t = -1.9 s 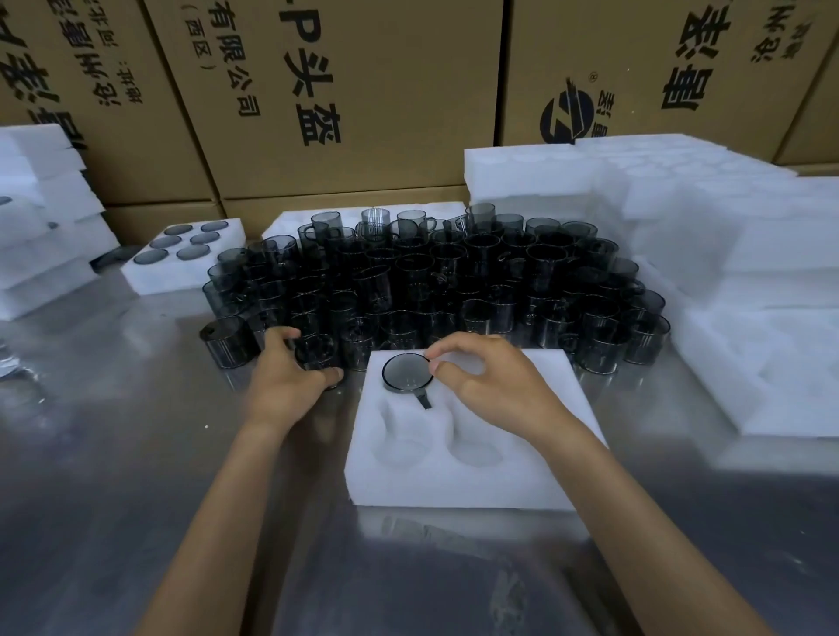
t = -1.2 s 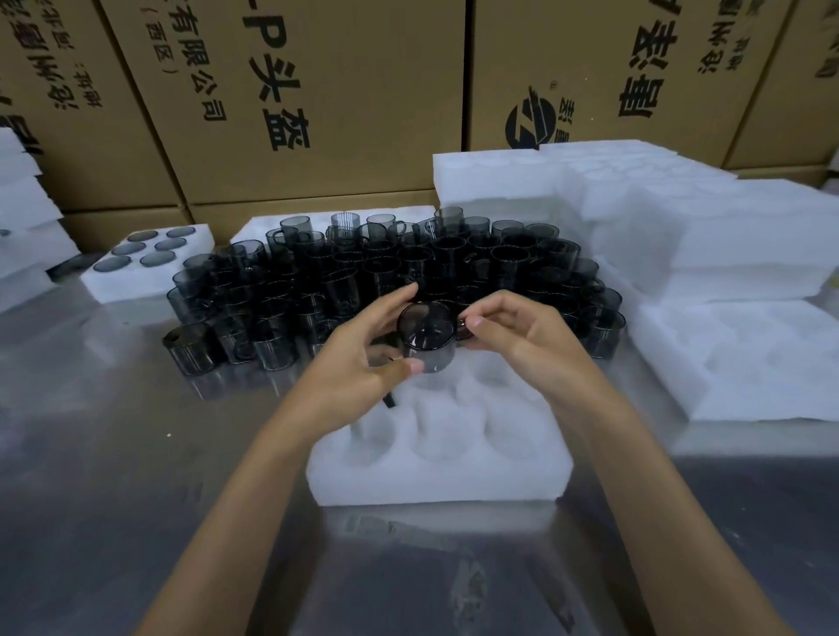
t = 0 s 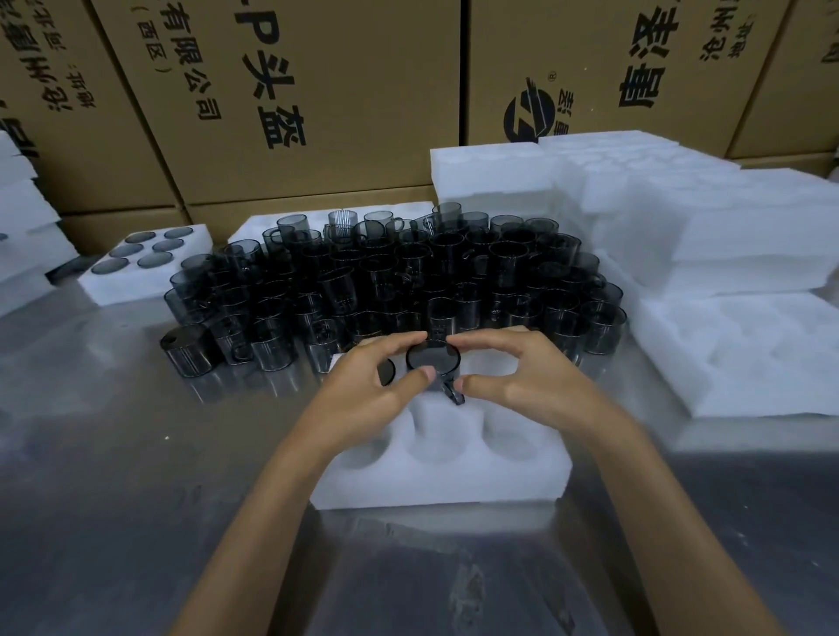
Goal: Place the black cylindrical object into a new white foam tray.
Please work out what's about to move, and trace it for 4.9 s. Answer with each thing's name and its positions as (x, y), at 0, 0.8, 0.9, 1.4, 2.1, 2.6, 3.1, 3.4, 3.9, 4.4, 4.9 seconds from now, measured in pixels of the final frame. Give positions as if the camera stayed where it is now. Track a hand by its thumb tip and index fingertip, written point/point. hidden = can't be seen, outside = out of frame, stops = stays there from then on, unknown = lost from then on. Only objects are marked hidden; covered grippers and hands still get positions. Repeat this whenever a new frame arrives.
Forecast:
white foam tray: (442, 430) (442, 430) (442, 430) (442, 430) (442, 430) (442, 430) (442, 430) (442, 430) (431, 421) (417, 409) (424, 402)
dark glass mug: (381, 371) (381, 371) (381, 371) (381, 371) (381, 371) (381, 371) (381, 371) (381, 371) (364, 376) (362, 362) (358, 358)
dark glass mug: (561, 338) (567, 340) (568, 341) (531, 304) (497, 346) (496, 360) (490, 363) (492, 363) (491, 363) (483, 356) (476, 347)
dark glass mug: hidden hidden hidden hidden hidden (608, 332) (608, 332) (615, 332) (616, 346) (594, 354) (532, 338)
left hand: (432, 367)/(429, 328) (414, 362)/(421, 370) (414, 364)/(422, 371) (418, 348)/(423, 328) (493, 368)/(482, 304) (494, 369)/(475, 316) (481, 365)/(471, 334) (481, 364)/(471, 333) (474, 375)/(473, 333) (428, 392)/(461, 333) (432, 367)/(457, 323)
right hand: (453, 382)/(445, 336) (564, 347)/(563, 324) (562, 354)/(560, 339) (513, 320)/(543, 298) (508, 342)/(498, 306) (510, 354)/(495, 320) (511, 357)/(505, 329) (589, 355)/(607, 324) (594, 364)/(607, 340) (580, 360)/(592, 345) (494, 350)/(519, 307)

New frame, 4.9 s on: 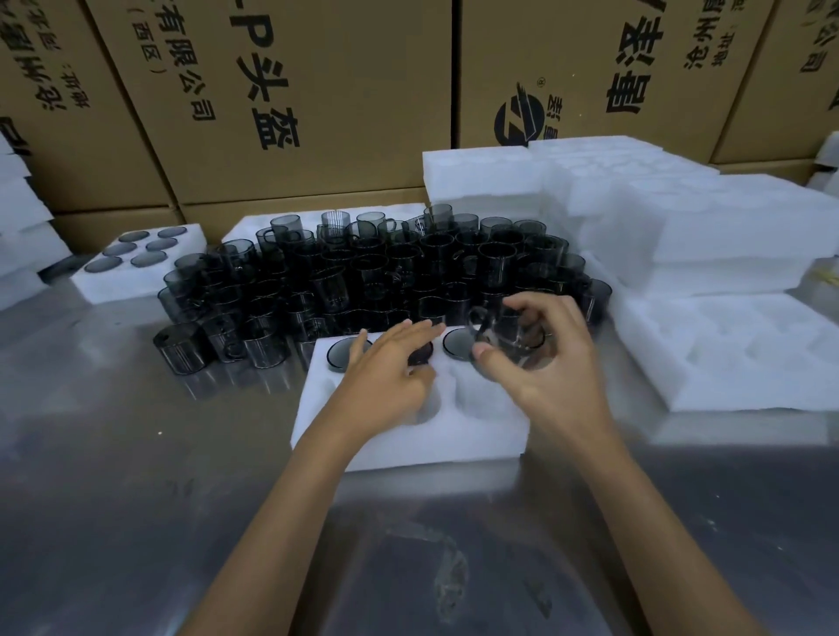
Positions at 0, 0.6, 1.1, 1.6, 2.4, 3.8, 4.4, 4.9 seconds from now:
dark glass mug: (513, 333) (480, 374) (478, 386) (479, 394) stops
dark glass mug: hidden hidden hidden hidden hidden (445, 315) (412, 376) (415, 391)
left hand: (420, 363)/(444, 320) (463, 363)/(466, 344) (458, 367)/(467, 346) (468, 382)/(469, 340) (417, 348)/(443, 324) (428, 348)/(436, 338) (410, 408)/(411, 346) (411, 405)/(418, 366)
right hand: (478, 346)/(502, 304) (445, 393)/(475, 356) (488, 376)/(468, 353) (492, 380)/(488, 335) (529, 350)/(513, 361) (473, 317)/(474, 293) (425, 370)/(425, 364) (423, 386)/(423, 354)

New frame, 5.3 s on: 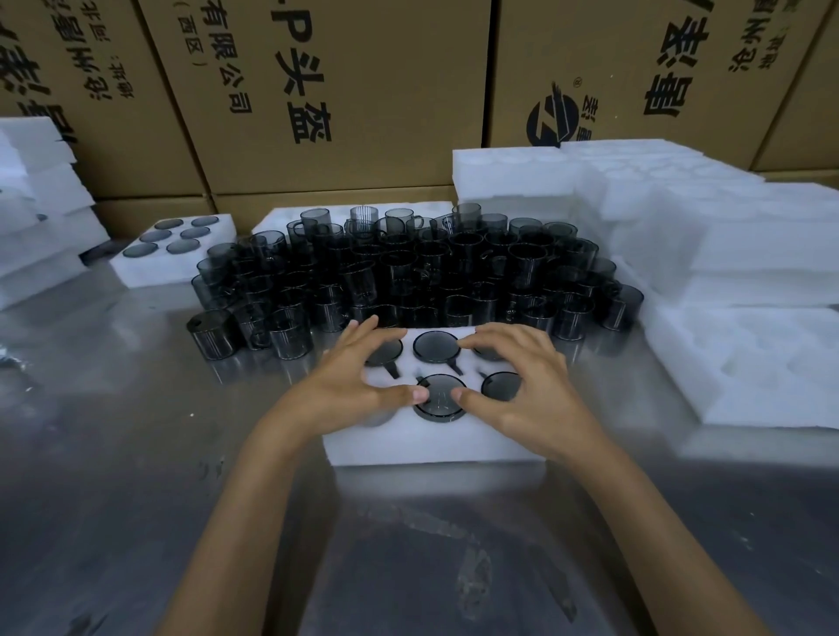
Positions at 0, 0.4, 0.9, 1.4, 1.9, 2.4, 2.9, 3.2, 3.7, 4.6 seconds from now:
dark glass mug: hidden (538, 327) (549, 330) (538, 292) (420, 344) (372, 385) (371, 386) (373, 386) (368, 389) (374, 400)
left hand: (425, 393)/(414, 329) (426, 379)/(415, 335) (432, 371)/(422, 335) (424, 346)/(423, 330) (393, 314)/(409, 282) (371, 338)/(364, 343) (365, 346)/(371, 348) (367, 344)/(360, 326) (363, 355)/(358, 329) (371, 371)/(364, 343)
right hand: (453, 391)/(457, 343) (532, 340)/(528, 321) (541, 345)/(540, 326) (531, 319)/(540, 312) (431, 379)/(435, 365) (388, 417)/(391, 385) (392, 408)/(394, 368) (397, 406)/(393, 373) (378, 434)/(355, 401) (386, 447)/(368, 407)

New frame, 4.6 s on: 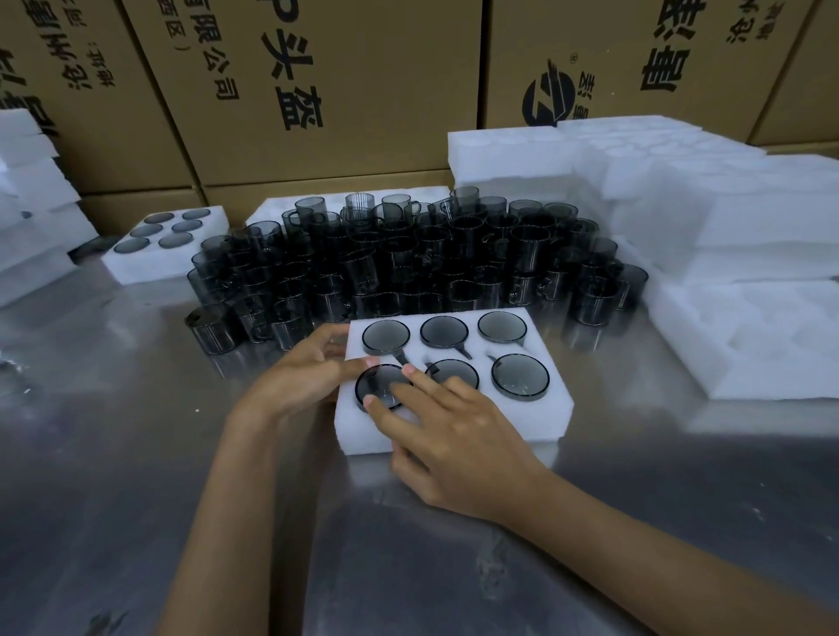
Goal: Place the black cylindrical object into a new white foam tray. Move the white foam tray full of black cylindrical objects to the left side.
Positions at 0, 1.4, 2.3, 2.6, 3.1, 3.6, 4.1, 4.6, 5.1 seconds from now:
white foam tray: (452, 380) (451, 374) (436, 256) (257, 113) (168, 202) (154, 212) (169, 210) stops
dark glass mug: (385, 337) (383, 329) (340, 228) (179, 123) (121, 192) (110, 212) (135, 207) stops
dark glass mug: (443, 332) (444, 326) (409, 198) (218, 81) (146, 181) (133, 195) (143, 193) stops
dark glass mug: (502, 328) (503, 323) (480, 167) (254, 42) (166, 172) (153, 182) (151, 181) (147, 188) (147, 188)
dark glass mug: (520, 376) (522, 380) (511, 224) (305, 47) (206, 174) (188, 181) stops
dark glass mug: (452, 379) (452, 385) (426, 259) (268, 88) (190, 182) (172, 194) (187, 188) stops
dark glass mug: (383, 388) (381, 389) (347, 291) (229, 136) (174, 193) (152, 210) (184, 201) stops
white foam tray: (755, 202) (755, 202) (755, 202) (755, 202) (755, 202) (755, 202) (755, 202) (755, 202) (802, 195)
left hand: (378, 359)/(369, 332) (380, 364)/(373, 318) (344, 297)/(339, 248) (236, 148)/(200, 146) (173, 187)/(153, 209) (196, 238)/(113, 236) (222, 228)/(181, 212) (434, 223)/(424, 178) (512, 280)/(525, 228)
right hand: (398, 435)/(378, 396) (536, 330)/(542, 380) (571, 299)/(532, 296) (493, 312)/(477, 325) (487, 297)/(476, 317) (485, 295)/(477, 316) (481, 298)/(477, 319) (489, 291)/(488, 299) (697, 236)/(727, 198)

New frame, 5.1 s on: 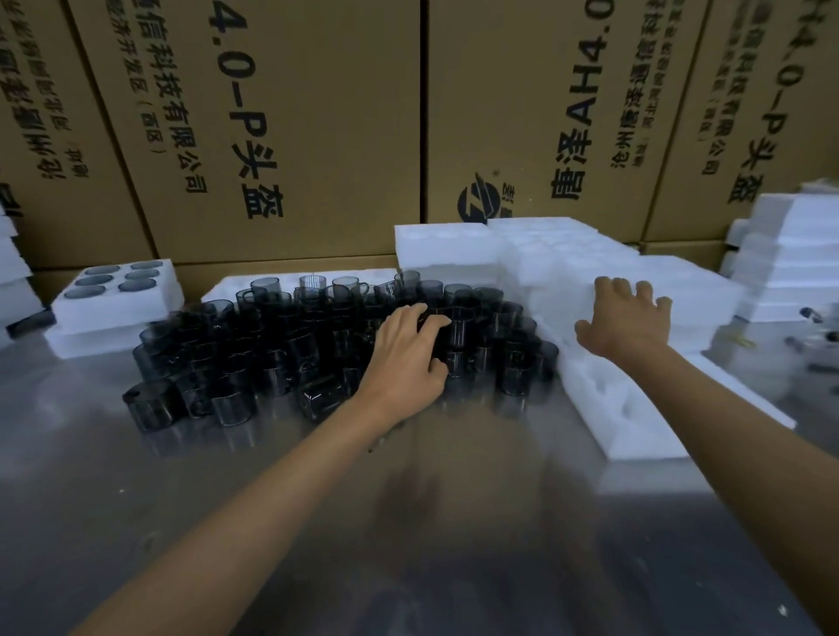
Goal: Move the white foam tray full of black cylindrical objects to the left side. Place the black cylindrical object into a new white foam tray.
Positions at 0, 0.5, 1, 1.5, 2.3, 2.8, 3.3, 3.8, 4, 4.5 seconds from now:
white foam tray: (649, 291) (594, 312) (439, 484) (383, 462) stops
dark glass mug: (323, 397) (323, 397) (320, 394) (318, 390) (364, 378) (383, 386) (358, 392) (347, 412) (346, 414) (348, 423)
left hand: (435, 356)/(445, 312) (408, 310)/(411, 293) (368, 419)/(383, 397) (328, 407)/(313, 368) (386, 401)/(355, 357) (395, 422)/(380, 423) (362, 424)/(354, 364) (356, 446)/(356, 386) (347, 414)/(359, 378) (356, 432)/(360, 399)
right hand: (584, 320)/(605, 290) (469, 330)/(492, 304) (336, 509)/(344, 486) (318, 485)/(332, 510) (392, 370)/(379, 352) (404, 379)/(394, 361) (384, 376)/(376, 358) (367, 403)/(362, 386) (365, 409)/(365, 397) (366, 419)/(366, 407)

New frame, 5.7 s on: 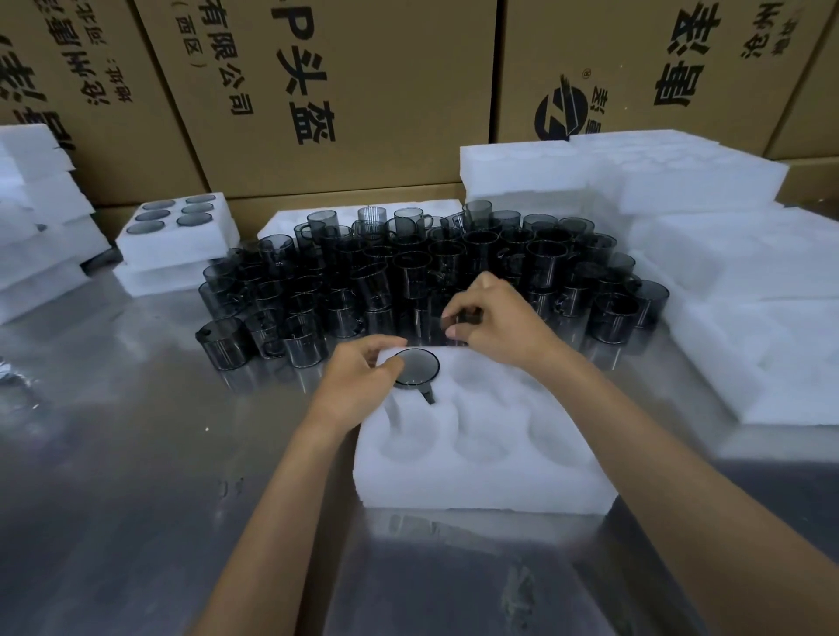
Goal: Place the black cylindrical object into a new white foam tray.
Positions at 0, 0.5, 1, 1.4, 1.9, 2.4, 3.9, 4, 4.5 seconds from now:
dark glass mug: (461, 319) (467, 322) (470, 327) (467, 351) (466, 357) stops
dark glass mug: hidden hidden hidden hidden hidden (547, 306) (530, 312) (530, 315) (530, 350)
left hand: (398, 358)/(410, 339) (450, 344)/(444, 287) (462, 358)/(463, 283) (473, 367)/(454, 307) (461, 357)/(461, 326) (445, 353)/(456, 342) (535, 340)/(535, 275) (546, 345)/(534, 285) (558, 368)/(531, 330)
right hand: (448, 332)/(442, 326) (479, 347)/(472, 322) (485, 351)/(484, 299) (481, 356)/(482, 321) (484, 372)/(480, 341) (529, 326)/(514, 312) (548, 344)/(542, 277) (553, 349)/(535, 279) (556, 346)/(526, 315)

